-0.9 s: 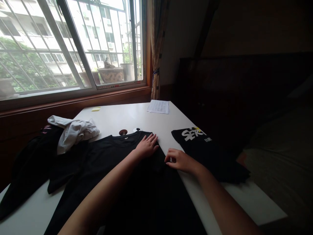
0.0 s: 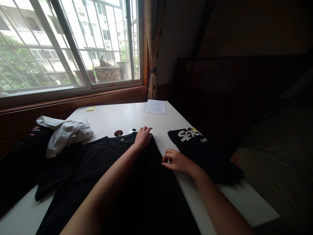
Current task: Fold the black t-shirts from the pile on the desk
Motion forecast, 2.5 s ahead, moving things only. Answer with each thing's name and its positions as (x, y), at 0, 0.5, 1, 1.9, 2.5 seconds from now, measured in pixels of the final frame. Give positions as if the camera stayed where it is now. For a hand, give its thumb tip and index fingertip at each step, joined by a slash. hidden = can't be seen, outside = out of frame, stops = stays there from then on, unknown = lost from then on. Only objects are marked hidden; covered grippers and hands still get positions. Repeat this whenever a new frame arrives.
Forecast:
left hand: (151, 135)/(153, 129) (153, 144)/(155, 136) (154, 141)/(156, 133) (153, 142)/(158, 136) (155, 146)/(157, 136)
right hand: (163, 164)/(165, 165) (153, 169)/(150, 154) (159, 189)/(150, 182) (158, 170)/(157, 170) (159, 171)/(157, 170)

